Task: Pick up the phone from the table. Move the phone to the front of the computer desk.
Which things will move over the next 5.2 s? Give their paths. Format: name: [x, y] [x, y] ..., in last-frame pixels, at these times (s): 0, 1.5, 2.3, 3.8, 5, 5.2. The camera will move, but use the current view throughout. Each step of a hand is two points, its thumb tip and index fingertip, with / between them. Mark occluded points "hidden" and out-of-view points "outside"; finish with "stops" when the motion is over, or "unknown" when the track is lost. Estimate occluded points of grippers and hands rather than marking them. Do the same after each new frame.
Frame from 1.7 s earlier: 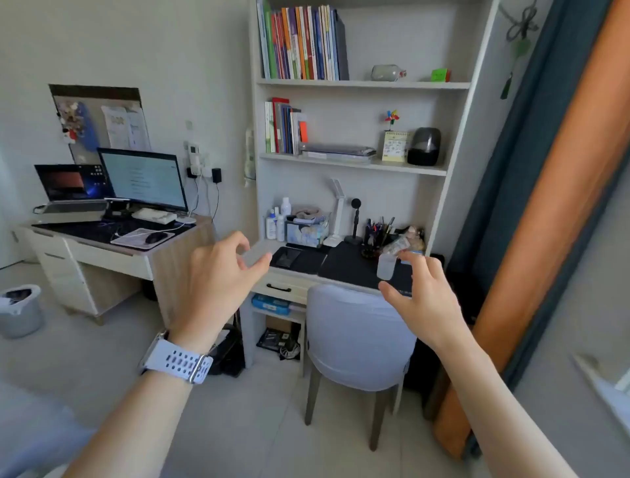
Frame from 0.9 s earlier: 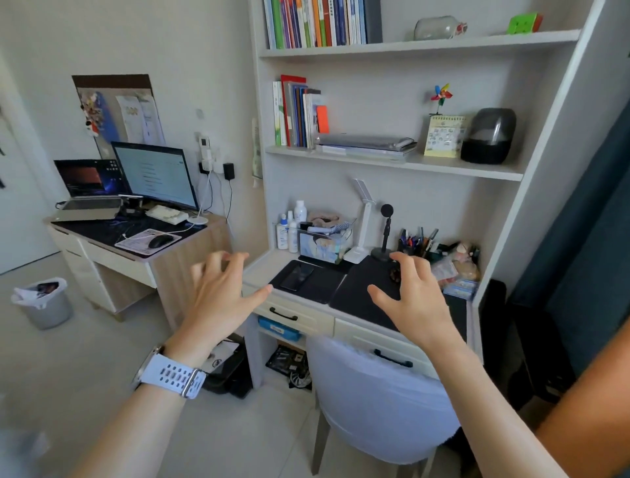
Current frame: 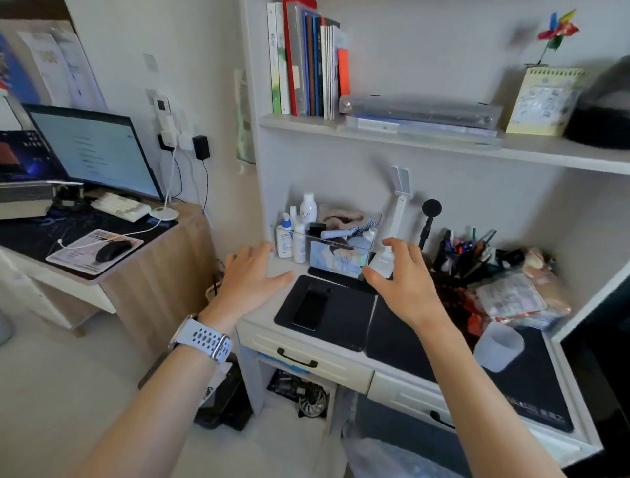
black smartphone: [312, 307] [315, 292] [297, 174] outside outside outside
left hand: [293, 270]/[276, 250] [308, 286]/[312, 281] [288, 176]/[293, 168] outside outside outside
right hand: [365, 265]/[384, 239] [323, 293]/[325, 289] [307, 176]/[307, 164] outside outside [3, 148]/[3, 140]

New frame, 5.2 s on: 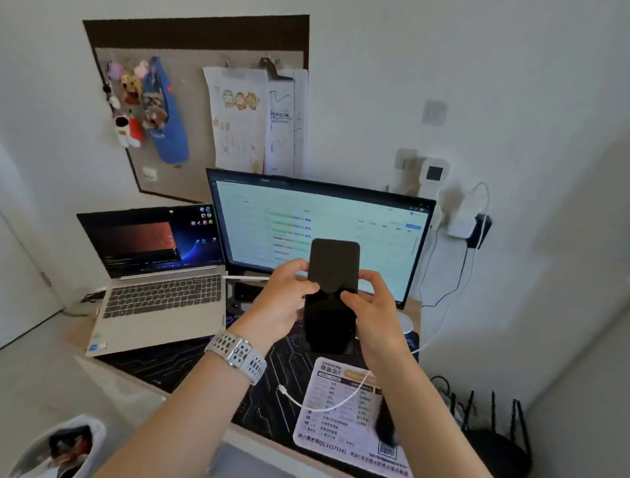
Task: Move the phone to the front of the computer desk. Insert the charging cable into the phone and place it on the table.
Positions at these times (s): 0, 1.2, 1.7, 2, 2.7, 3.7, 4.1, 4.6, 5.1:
black smartphone: [332, 295] [305, 268] [297, 285] [289, 314] [295, 302] [310, 280] [310, 280] [312, 281] [316, 281]
white charging cable: [435, 337] [435, 337] [435, 337] [435, 337] [425, 333] [418, 312] [414, 306] [411, 304] [405, 299]
left hand: [316, 288]/[326, 276] [298, 262]/[304, 251] [291, 282]/[298, 269] [282, 310]/[291, 296] [288, 296]/[293, 286] [301, 274]/[307, 267] [302, 274]/[307, 267] [305, 274]/[308, 264] [307, 277]/[313, 264]
right hand: [341, 292]/[344, 277] [319, 265]/[321, 255] [306, 345]/[308, 344] [291, 376]/[295, 375] [303, 349]/[305, 349] [302, 314]/[303, 317] [304, 313]/[305, 316] [304, 318]/[304, 319] [303, 319]/[305, 320]

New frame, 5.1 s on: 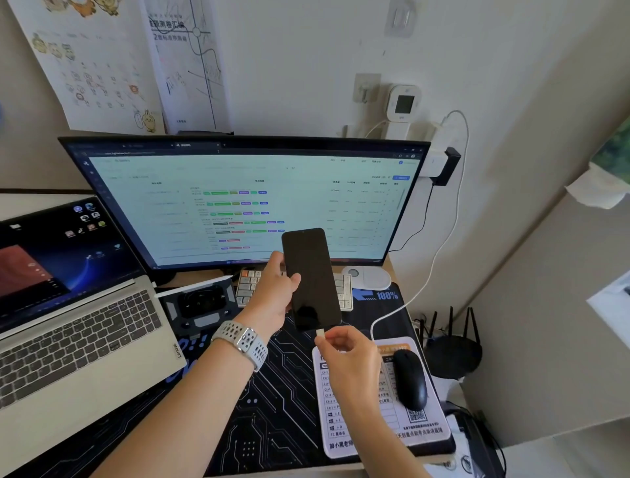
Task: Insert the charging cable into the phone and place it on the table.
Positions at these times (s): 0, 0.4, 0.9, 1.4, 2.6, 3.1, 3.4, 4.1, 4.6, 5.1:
left hand: [296, 275]/[302, 258] [299, 275]/[303, 260] [308, 275]/[317, 258] [303, 271]/[318, 247] stops
right hand: [315, 336]/[320, 338] [318, 337]/[322, 340] [341, 300]/[334, 296] [342, 296]/[334, 293] [343, 294]/[336, 289] [343, 293]/[335, 288] [342, 293]/[336, 286] [343, 289]/[345, 258] [343, 292]/[340, 275] [343, 292]/[340, 277]

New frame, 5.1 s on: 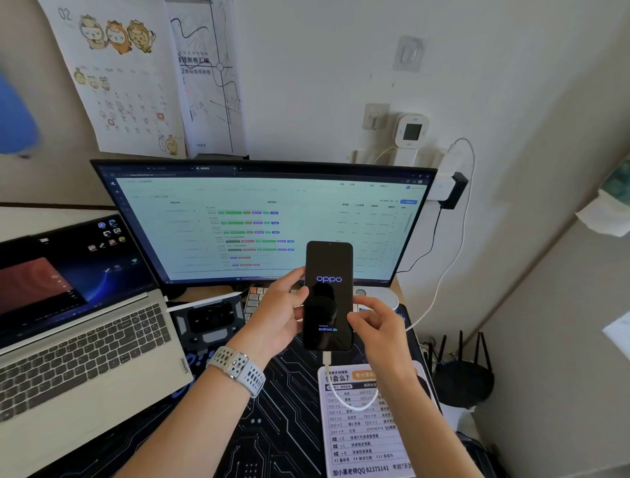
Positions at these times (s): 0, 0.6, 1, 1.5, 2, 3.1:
black smartphone: [328, 296] [321, 313] [316, 344] [309, 380] [306, 394] [306, 393]
left hand: [310, 290]/[323, 266] [302, 305]/[314, 283] [296, 337]/[307, 316] [289, 375]/[292, 360] [284, 387]/[288, 391] [297, 357]/[288, 361]
right hand: [350, 313]/[348, 298] [341, 330]/[336, 317] [334, 360]/[329, 355] [325, 395]/[322, 391] [322, 403]/[322, 397] [314, 377]/[321, 369]

